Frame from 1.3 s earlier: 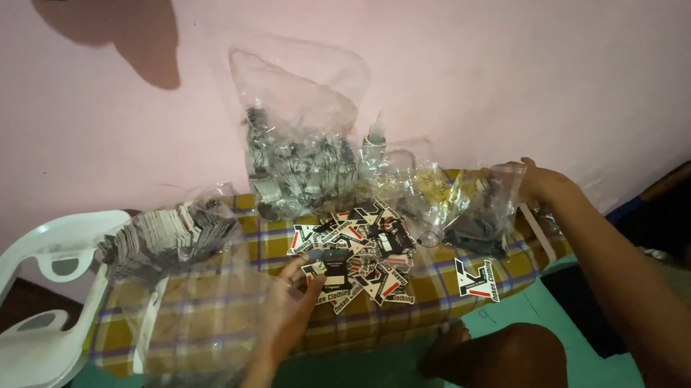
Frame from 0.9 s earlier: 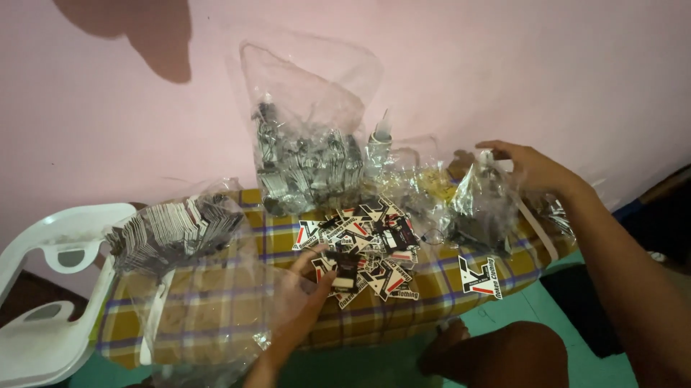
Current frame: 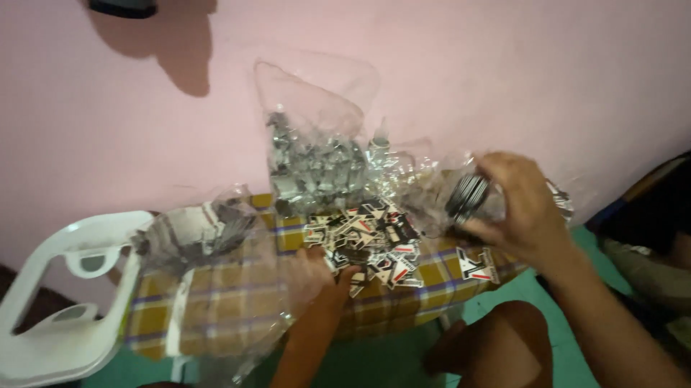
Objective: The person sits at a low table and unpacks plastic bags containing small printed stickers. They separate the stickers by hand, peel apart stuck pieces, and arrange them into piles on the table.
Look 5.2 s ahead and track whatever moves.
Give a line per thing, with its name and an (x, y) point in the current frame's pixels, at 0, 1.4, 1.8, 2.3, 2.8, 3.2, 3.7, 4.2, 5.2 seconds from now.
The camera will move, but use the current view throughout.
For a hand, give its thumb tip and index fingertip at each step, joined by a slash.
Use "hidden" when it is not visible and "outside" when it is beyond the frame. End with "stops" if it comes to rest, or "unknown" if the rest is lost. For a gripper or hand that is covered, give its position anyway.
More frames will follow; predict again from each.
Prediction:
wrapped stack of black-and-white tags: (468, 198) (400, 68) (304, 68) (306, 117) (290, 139) (280, 122) hidden hidden hidden
small bag of gold pins: (433, 180) (433, 180) (433, 180) (433, 180) (433, 180) (433, 180) (448, 152) (466, 121) (317, 121)
large clear bag of tag bundles: (317, 153) (317, 153) (312, 147) (315, 152) (313, 153) (316, 141) (320, 138) (319, 144) (311, 149)
left hand: (360, 264)/(317, 249) (253, 191)/(270, 129) (282, 133)/(284, 98) (273, 144)/(279, 125) (257, 109)/(275, 115) (273, 122)/(289, 80) (310, 132)/(308, 96) (299, 160)/(323, 120) (291, 145)/(275, 129)
right hand: (452, 220)/(476, 164) (401, 96)/(423, 61) (316, 83)/(304, 51) (300, 106)/(297, 92) (285, 119)/(296, 123) (425, 67)/(418, 75) (426, 186)/(412, 166) (467, 141)/(475, 122) (342, 121)/(325, 118)

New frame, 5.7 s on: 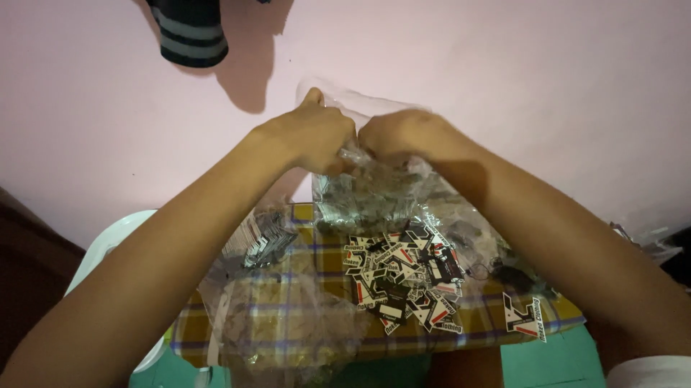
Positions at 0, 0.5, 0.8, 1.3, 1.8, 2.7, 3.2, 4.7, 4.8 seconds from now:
small bag of gold pins: (376, 175) (389, 180) stops
small packet of dark pins: (467, 238) (467, 238) (467, 238) (467, 238) (469, 224) (480, 54) (375, 133) (382, 160) (380, 167)
large clear bag of tag bundles: (365, 181) (368, 177) (370, 175) (379, 173) (379, 174) (376, 176) (371, 182) stops
left hand: (354, 172)/(337, 161) (351, 186)/(350, 157) (384, 202)/(388, 173) (359, 180)/(370, 151) (357, 190)/(361, 160) (361, 195)/(383, 173) (347, 198)/(351, 179) (358, 201)/(378, 169) (363, 200)/(376, 174)
right hand: (388, 169)/(387, 160) (372, 147)/(381, 150) (444, 146)/(438, 150) (503, 219)/(509, 223) (467, 245)/(469, 225) (464, 79)/(480, 33) (390, 133)/(381, 123) (391, 148)/(383, 142) (406, 152)/(409, 152)

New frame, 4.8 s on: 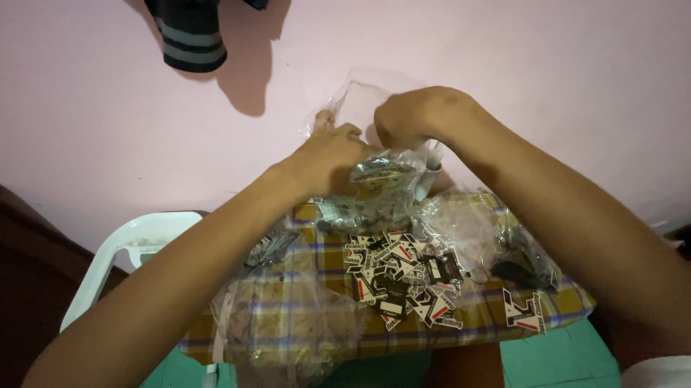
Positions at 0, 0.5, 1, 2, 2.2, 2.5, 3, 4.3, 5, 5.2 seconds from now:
clear bag of black strings: (524, 261) (524, 261) (531, 254) (551, 196) (510, 213) (480, 232) stops
left hand: (360, 195)/(372, 171) (346, 176)/(338, 179) (367, 196)/(379, 151) (379, 166)/(374, 142) (376, 165)/(374, 143) (378, 162)/(376, 144) (382, 165)/(381, 144) (231, 296)/(223, 245) (319, 352)/(329, 327) (312, 350)/(319, 319)
right hand: (401, 148)/(405, 148) (485, 155)/(476, 131) (544, 253)/(574, 209) (611, 171)/(619, 171) (544, 194)/(541, 195) (614, 210)/(633, 197) (602, 252)/(642, 228) (498, 249)/(493, 230) (527, 227)/(528, 220) (476, 234)/(473, 204)

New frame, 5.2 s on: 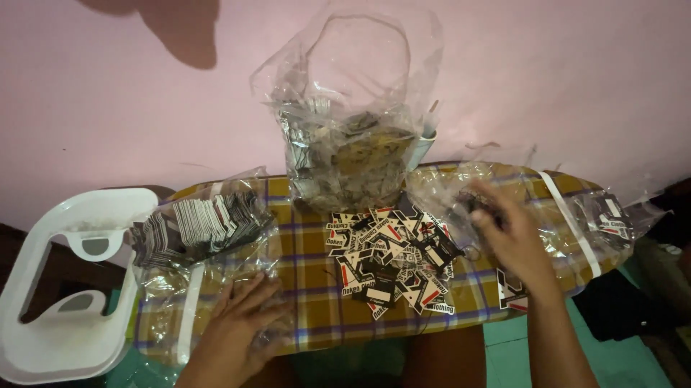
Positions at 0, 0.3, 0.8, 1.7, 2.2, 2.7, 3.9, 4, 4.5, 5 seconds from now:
clear bag of black strings: (470, 203) (470, 203) hidden hidden hidden (453, 173) (458, 196) stops
empty clear plastic bag: (445, 199) (440, 251) (441, 263) (431, 287) (455, 288) (453, 291) (438, 277) stops
K logo sticker: hidden hidden hidden (432, 201) (438, 210) (460, 227) stops
left hand: (289, 344)/(297, 310) (307, 378)/(299, 301) (357, 353)/(296, 320) (420, 318)/(395, 262) (444, 298)/(428, 251) (452, 321)/(434, 257) (385, 221)/(386, 211) (386, 222)/(382, 207) (374, 223)/(369, 206) (381, 229)/(373, 212)
right hand: (474, 214)/(471, 180) (459, 227)/(446, 236) (416, 202)/(419, 198) (439, 191)/(434, 192) (446, 183)/(441, 180) (484, 171)/(471, 162) (480, 210)/(492, 182) (477, 210)/(484, 198) (488, 201)/(494, 196) (452, 230)/(469, 205)

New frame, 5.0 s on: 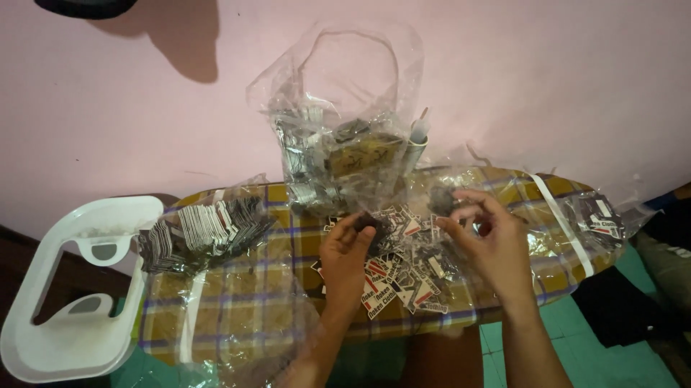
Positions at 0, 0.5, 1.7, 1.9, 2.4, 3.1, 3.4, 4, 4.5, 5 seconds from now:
empty clear plastic bag: (421, 269) (421, 269) (420, 255) (419, 257) (412, 257) (413, 253) (421, 247) (410, 258) (409, 256) (401, 252)
bundle of black strings: (373, 231) (377, 227) (393, 242) (406, 249) (513, 196) (628, 180) (622, 212) (561, 227) (525, 220) (549, 197)
left hand: (371, 228)/(364, 212) (367, 224)/(371, 210) (391, 232)/(397, 215) (386, 223)/(400, 221) (355, 220)/(358, 222) (389, 238)/(322, 206) (480, 264)/(487, 232) (510, 283)/(512, 246) (517, 292)/(511, 249) (502, 294)/(498, 246)
right hand: (438, 227)/(454, 204) (458, 230)/(444, 240) (400, 261)/(384, 235) (401, 262)/(401, 253) (518, 202)/(525, 186) (633, 184)/(641, 173) (627, 214)/(631, 206) (561, 220)/(543, 225) (547, 216)/(540, 207) (566, 213)/(548, 201)

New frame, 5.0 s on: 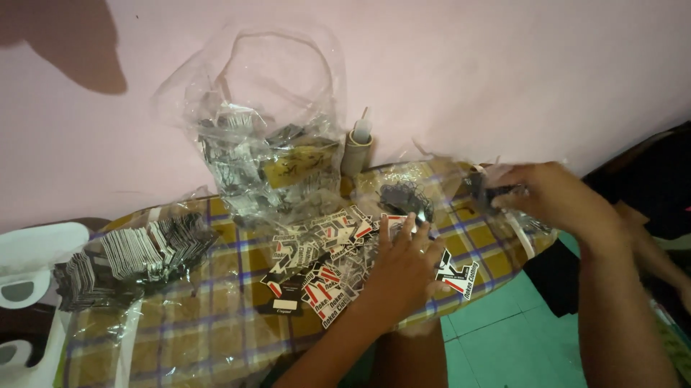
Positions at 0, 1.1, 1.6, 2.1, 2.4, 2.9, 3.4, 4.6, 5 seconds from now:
empty clear plastic bag: (351, 259) (338, 283) (341, 279) (362, 285) (359, 288) (415, 201) (421, 197) stops
bundle of black strings: (484, 192) (467, 198) stops
K logo sticker: (397, 226) (397, 226) (397, 226) (397, 226) (397, 226) (397, 226) (397, 226) (353, 243) (356, 244)
left hand: (450, 290)/(443, 243) (275, 258)/(238, 230) (294, 264)/(281, 239) outside/(295, 247) (320, 286)/(305, 259) (327, 285)/(310, 261) (343, 305)/(331, 263) (330, 298)/(306, 253) (325, 297)/(302, 256)
right hand: (501, 205)/(485, 194) (374, 299)/(375, 261) (357, 277)/(375, 203) (376, 270)/(377, 252) (394, 280)/(385, 269) (443, 190)/(469, 174) (440, 206)/(444, 181) (365, 260)/(335, 222) (346, 271)/(324, 225)

